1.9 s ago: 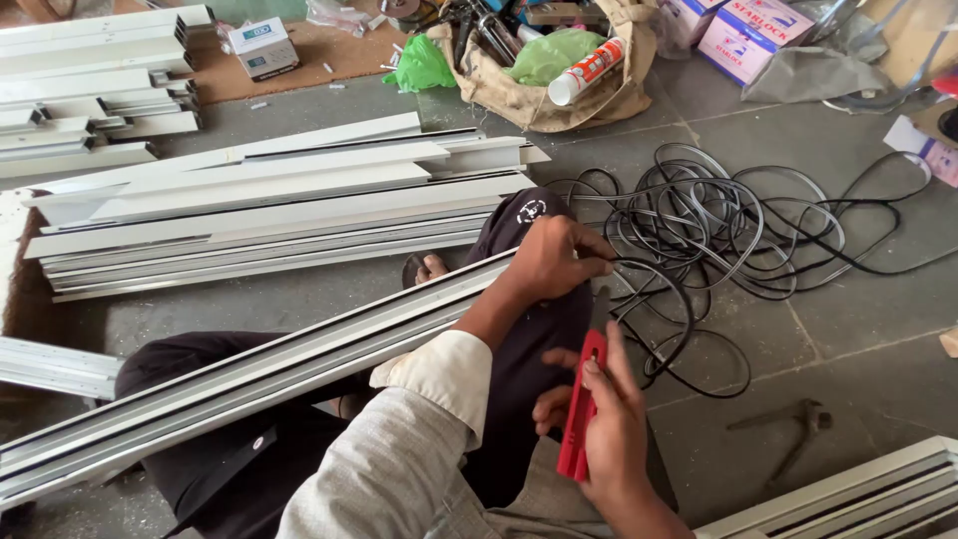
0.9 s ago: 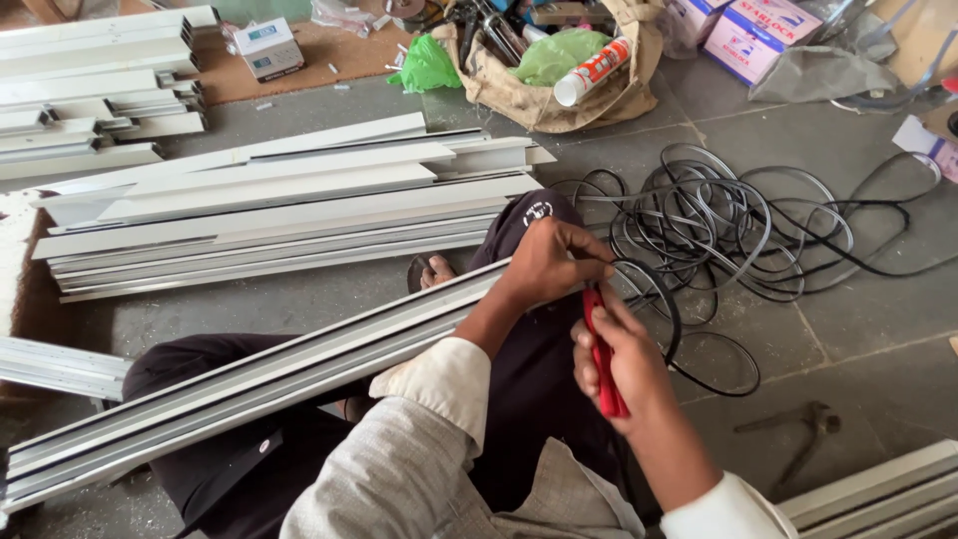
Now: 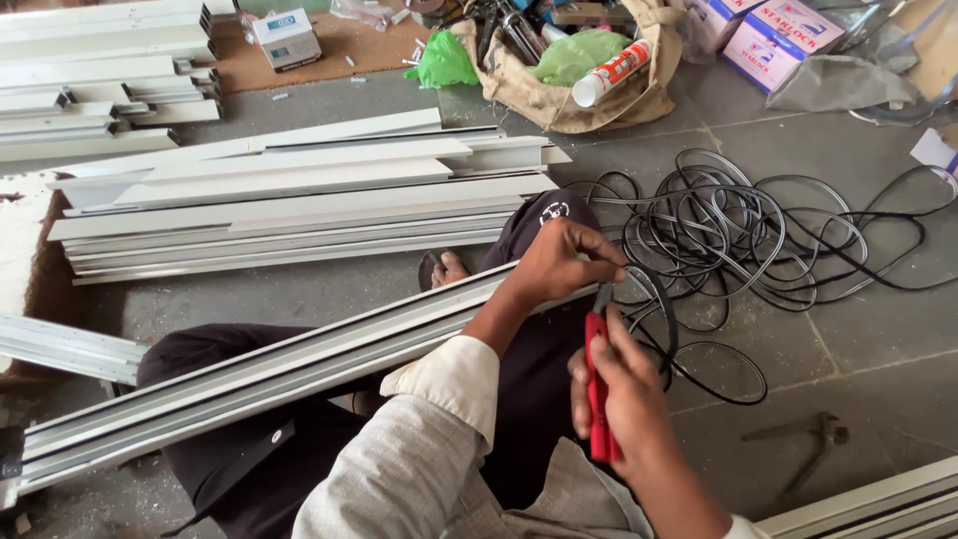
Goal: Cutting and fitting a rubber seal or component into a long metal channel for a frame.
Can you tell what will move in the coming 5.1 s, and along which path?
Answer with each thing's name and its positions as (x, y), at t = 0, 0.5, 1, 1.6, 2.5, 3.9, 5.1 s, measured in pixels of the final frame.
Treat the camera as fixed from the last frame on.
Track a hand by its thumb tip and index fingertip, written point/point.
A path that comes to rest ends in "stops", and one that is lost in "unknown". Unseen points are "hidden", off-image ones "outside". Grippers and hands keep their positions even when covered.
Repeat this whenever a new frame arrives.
red utility knife: (599, 377) (602, 359) (648, 271) (634, 263) (624, 243) (617, 270) hidden
long white metal channel with dark grooves: (310, 373) (311, 371) (311, 370) (319, 366) (310, 367) (370, 343) (388, 343)
long black rubber seal strip: (721, 237) (721, 236) (729, 237) (712, 243) (715, 243) (670, 233) (670, 233)
left hand: (619, 276)/(622, 264) (613, 264)/(619, 255) (607, 262)/(615, 246) (581, 270)/(592, 257) (580, 266)/(575, 261) (13, 453)/(50, 432) (89, 476)/(36, 403)
right hand: (598, 342)/(610, 305) (606, 322)/(595, 287) (617, 274)/(642, 237) (601, 264)/(602, 260) (600, 254)/(599, 264) (587, 307)/(606, 257) unknown

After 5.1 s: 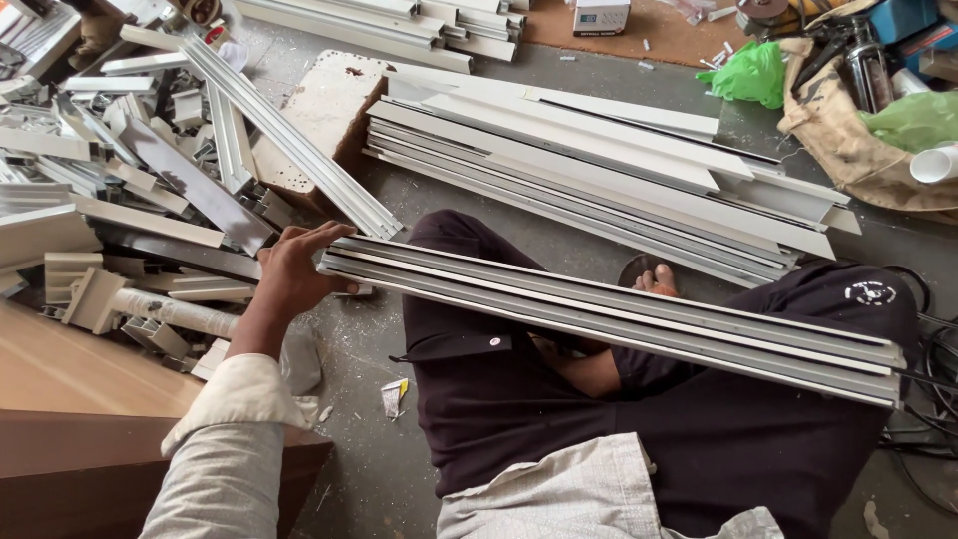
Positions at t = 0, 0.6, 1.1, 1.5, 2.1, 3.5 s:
red utility knife: hidden hidden (882, 522) (877, 496) (853, 463) (821, 462)
long white metal channel with dark grooves: (602, 316) (618, 313) (529, 313) (545, 319) (547, 316) (550, 327)
long black rubber seal strip: (925, 392) (925, 392) outside outside outside outside
left hand: (357, 296)/(352, 228) (416, 284)/(403, 210) (908, 397)/(922, 371) (917, 372)/(939, 348) (910, 375)/(944, 341) (916, 366)/(944, 331)

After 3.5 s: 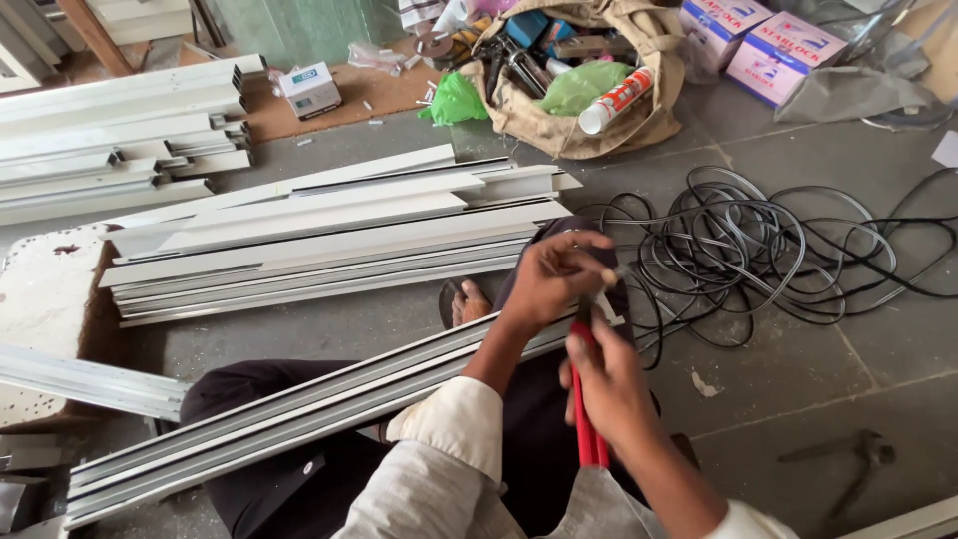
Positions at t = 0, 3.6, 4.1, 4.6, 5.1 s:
red utility knife: (587, 386) hidden hidden (679, 307) (751, 335)
long white metal channel with dark grooves: (341, 404) (335, 198) stops
long white metal channel: (75, 377) (27, 312) (88, 353) (342, 345) (295, 333)
long black rubber seal strip: (733, 250) (593, 192) (593, 192) (707, 237) (723, 233)
left hand: (603, 281)/(605, 248) (178, 378)/(124, 406) (191, 397)/(229, 374) (608, 310)/(608, 289) (614, 338)/(603, 258)

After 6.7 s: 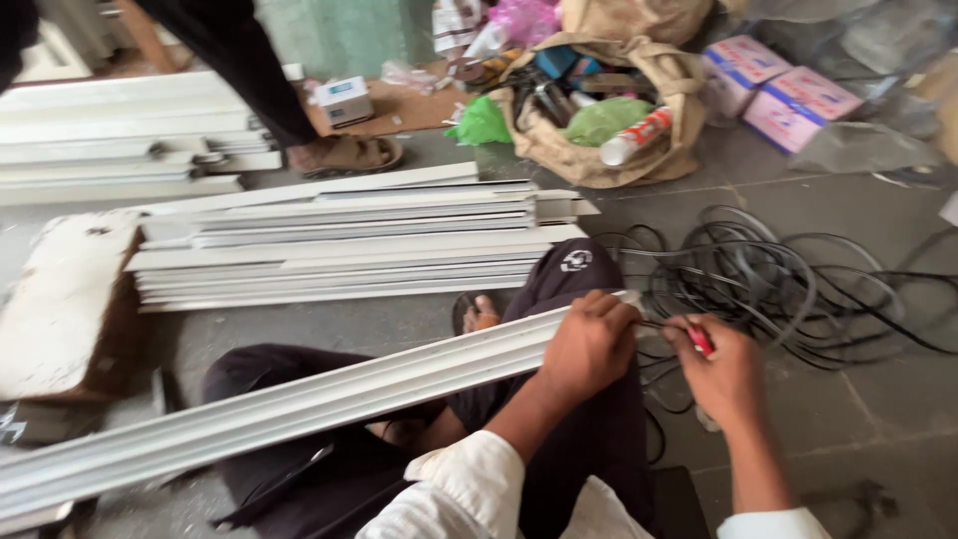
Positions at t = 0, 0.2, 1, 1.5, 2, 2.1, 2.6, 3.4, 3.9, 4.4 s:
red utility knife: (695, 337) (691, 338) (685, 339) (672, 313) (661, 331) (657, 333) (660, 333) (636, 340) stops
long white metal channel: (307, 398) (285, 402) (319, 395) (320, 394) (317, 399) (315, 396) (312, 393) (276, 410) (264, 410) (273, 409)
long black rubber seal strip: (756, 287) (745, 289) (770, 289) (761, 280) (754, 287) (754, 285) (754, 274) (751, 286) (743, 287) (735, 283)
left hand: (631, 329)/(637, 319) (633, 332)/(636, 319) (633, 339)/(640, 332) (635, 340)/(633, 335) (635, 341)/(627, 338) (632, 341)/(624, 337) (498, 374)/(498, 366) (477, 365)/(465, 344) (454, 360)/(434, 351) (470, 363)/(460, 345)
right hand: (667, 331)/(673, 322) (663, 337)/(677, 328) (669, 341)/(675, 321) (663, 323)/(679, 335) (648, 342)/(657, 323) (645, 340)/(657, 322) (651, 340)/(659, 319) (615, 349)/(635, 323) (625, 347)/(632, 321) (622, 346)/(630, 323)

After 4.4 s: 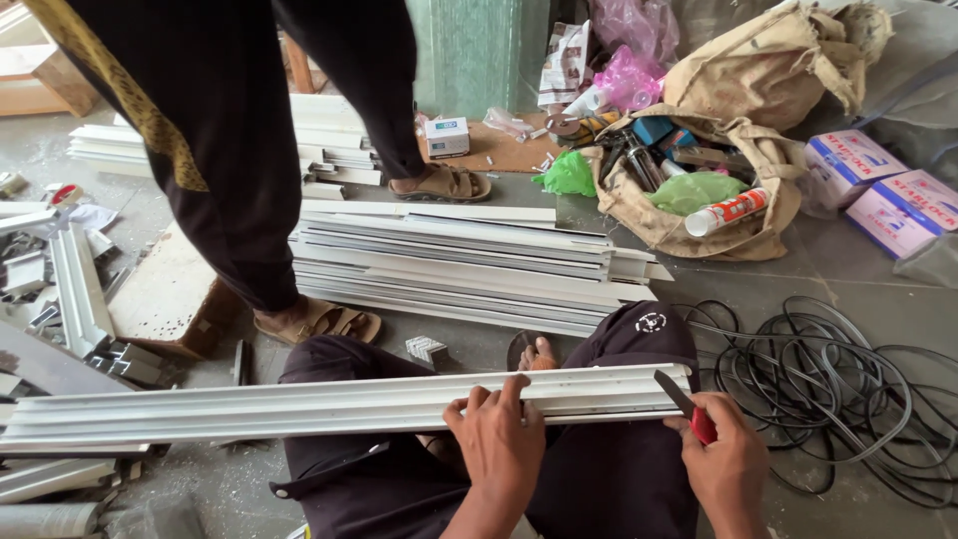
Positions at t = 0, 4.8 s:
long white metal channel: (341, 407) (520, 394)
left hand: (527, 406)/(520, 385) (157, 412)/(173, 413)

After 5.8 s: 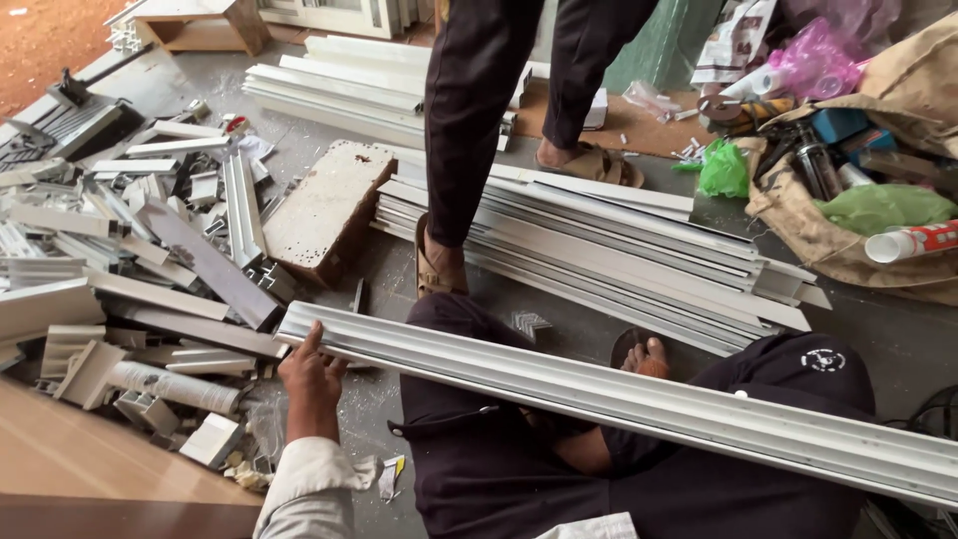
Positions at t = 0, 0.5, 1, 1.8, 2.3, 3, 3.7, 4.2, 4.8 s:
long white metal channel: (621, 401) (555, 380) (676, 401) (760, 461) (848, 496) (872, 511) (901, 485) (901, 485) (661, 417)
left hand: (316, 325)/(318, 327) (358, 377)/(354, 358) (633, 496)/(640, 417) (890, 496)/(948, 471) outside outside outside (752, 250)/(757, 245) (946, 445)/(947, 441)

